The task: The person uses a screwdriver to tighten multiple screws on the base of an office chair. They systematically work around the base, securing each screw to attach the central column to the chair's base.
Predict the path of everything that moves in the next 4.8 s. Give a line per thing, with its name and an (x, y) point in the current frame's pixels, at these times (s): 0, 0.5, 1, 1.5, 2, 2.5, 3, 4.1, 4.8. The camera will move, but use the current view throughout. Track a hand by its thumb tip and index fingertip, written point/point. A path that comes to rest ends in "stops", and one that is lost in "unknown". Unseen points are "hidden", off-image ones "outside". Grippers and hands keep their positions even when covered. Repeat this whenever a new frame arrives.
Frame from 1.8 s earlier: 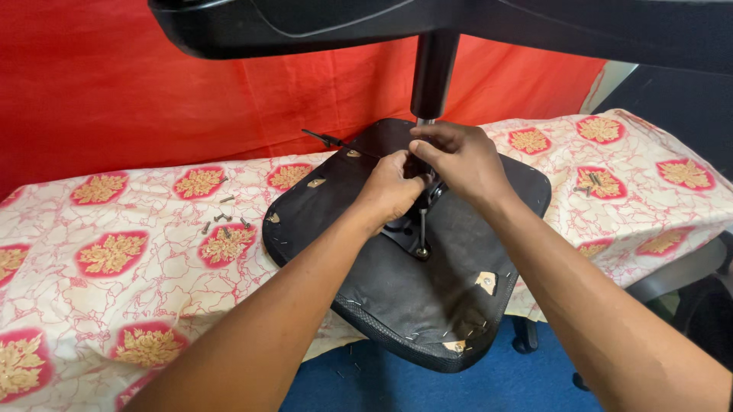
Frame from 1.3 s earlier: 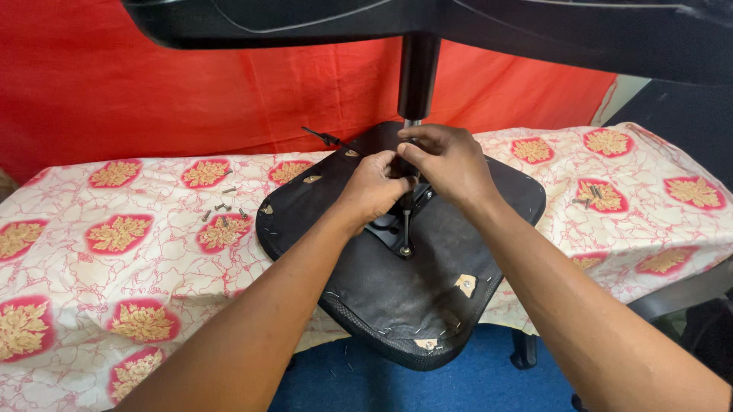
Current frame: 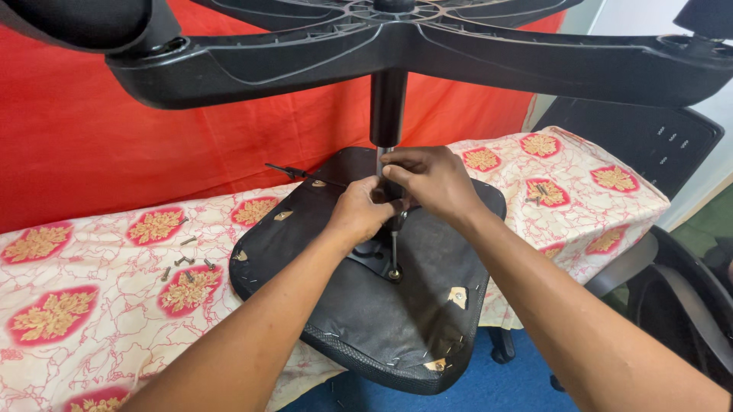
left hand: (404, 204)/(397, 197) (408, 192)/(400, 186) (404, 197)/(404, 185) (411, 201)/(414, 190) (412, 205)/(410, 196) (409, 206)/(406, 200) (411, 205)/(410, 192) stops
right hand: (390, 172)/(387, 163) (384, 165)/(385, 158) (387, 167)/(384, 163) (406, 160)/(398, 153) (400, 165)/(394, 155) (392, 169)/(386, 164) (398, 170)/(398, 166) (401, 163)/(397, 152) (397, 161)/(397, 152)

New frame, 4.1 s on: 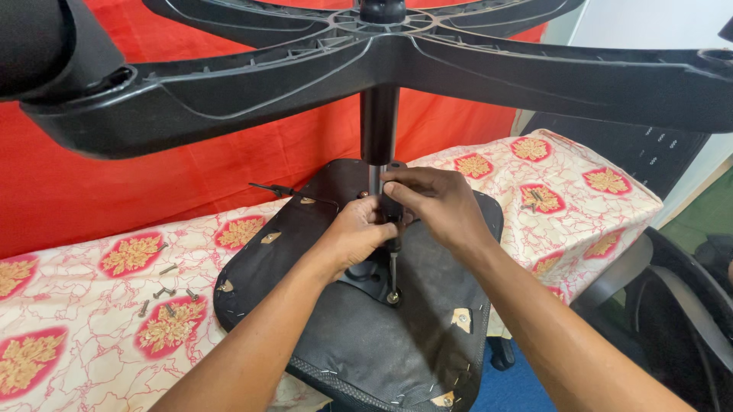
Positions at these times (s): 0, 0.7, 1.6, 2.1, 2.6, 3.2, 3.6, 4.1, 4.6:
black-handled screwdriver: (393, 238) (394, 240) (396, 237) (397, 239) (408, 242) (401, 242) stops
left hand: (399, 229)/(406, 215) (409, 222)/(407, 216) (405, 222)/(404, 214) (407, 224)/(407, 211) (419, 232)/(417, 209) (413, 227)/(415, 216) (406, 227)/(409, 211) (402, 219)/(398, 203) (407, 226)/(393, 205)
right hand: (394, 189)/(388, 176) (390, 188)/(388, 177) (399, 182)/(392, 174) (401, 187)/(390, 180) (390, 197)/(423, 185) (390, 201)/(392, 182) (388, 200)/(405, 188) (399, 187)/(391, 185) (384, 196)/(405, 184)

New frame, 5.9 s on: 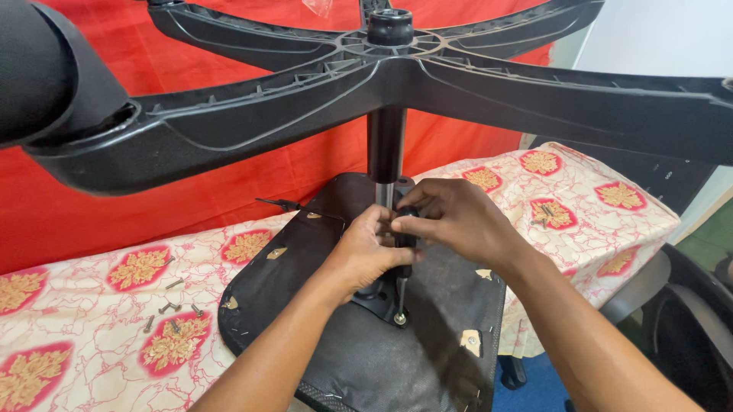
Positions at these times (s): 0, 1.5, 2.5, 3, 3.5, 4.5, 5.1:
left hand: (416, 256)/(404, 227) (415, 251)/(413, 226) (406, 260)/(408, 222) (416, 260)/(411, 225) (416, 261)/(407, 224) (396, 259)/(377, 230) (401, 256)/(381, 230)
right hand: (400, 225)/(404, 213) (408, 229)/(408, 207) (407, 237)/(415, 220) (411, 228)/(399, 211) (400, 231)/(398, 218) (405, 227)/(383, 216) (386, 232)/(381, 212)

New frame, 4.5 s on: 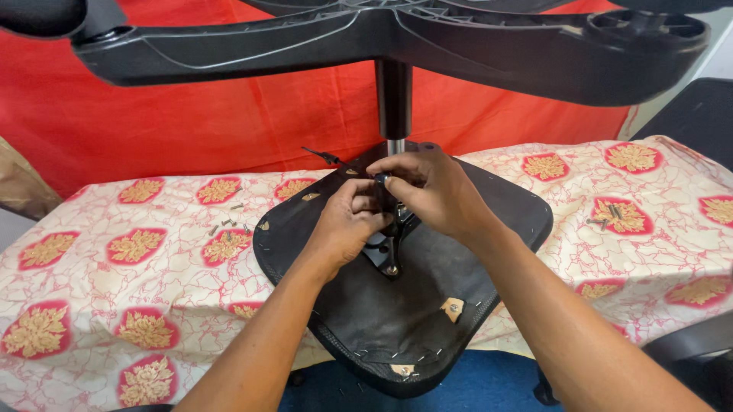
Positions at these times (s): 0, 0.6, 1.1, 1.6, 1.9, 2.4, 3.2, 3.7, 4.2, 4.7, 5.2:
left hand: (391, 217)/(382, 189) (398, 217)/(388, 190) (399, 221)/(404, 189) (415, 226)/(415, 192) (405, 222)/(407, 190) (401, 222)/(408, 196) (410, 227)/(405, 199) (406, 235)/(406, 208) (405, 232)/(414, 207) (411, 235)/(420, 205) (403, 226)/(419, 206)
right hand: (383, 180)/(369, 169) (377, 186)/(381, 169) (382, 177)/(384, 159) (392, 180)/(397, 167) (379, 178)/(372, 150) (384, 179)/(376, 169) (389, 181)/(394, 160) (385, 193)/(383, 166) (399, 196)/(394, 166) (391, 193)/(401, 155) (391, 188)/(403, 149)

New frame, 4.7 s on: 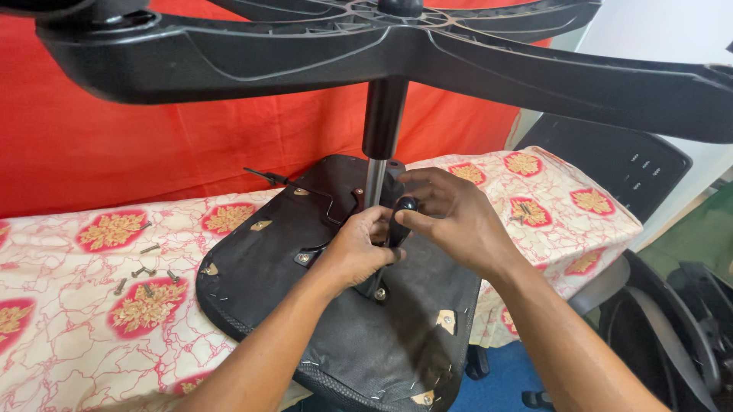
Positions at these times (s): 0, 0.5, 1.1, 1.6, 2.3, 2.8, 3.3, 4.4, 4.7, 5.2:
left hand: (404, 256)/(405, 225) (397, 248)/(408, 226) (398, 250)/(409, 227) (401, 251)/(409, 229) (402, 253)/(410, 229) (405, 245)/(408, 224) (412, 246)/(402, 234) (411, 237)/(412, 225) stops
right hand: (401, 219)/(400, 179) (405, 214)/(407, 174) (405, 211)/(411, 169) (410, 213)/(411, 170) (411, 217)/(412, 175) (408, 215)/(405, 194) (397, 210)/(409, 191) (409, 195)/(411, 185) (417, 191)/(409, 175) (412, 187)/(410, 178)

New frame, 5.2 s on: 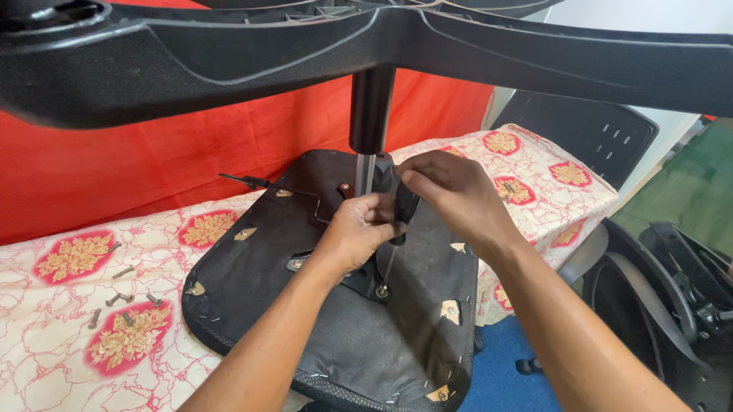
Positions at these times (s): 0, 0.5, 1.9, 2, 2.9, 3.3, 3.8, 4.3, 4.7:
left hand: (405, 226)/(406, 207) (406, 233)/(405, 212) (403, 240)/(403, 230) (404, 241)/(402, 231) (406, 253)/(407, 238) (415, 245)/(416, 234) (411, 254)/(405, 235) (409, 248)/(408, 234) (409, 247)/(402, 236)
right hand: (407, 176)/(402, 167) (406, 185)/(404, 173) (399, 189)/(398, 174) (404, 192)/(397, 171) (405, 191)/(406, 176) (409, 189)/(404, 168) (406, 195)/(404, 178) (414, 195)/(422, 177) (411, 197)/(408, 180)

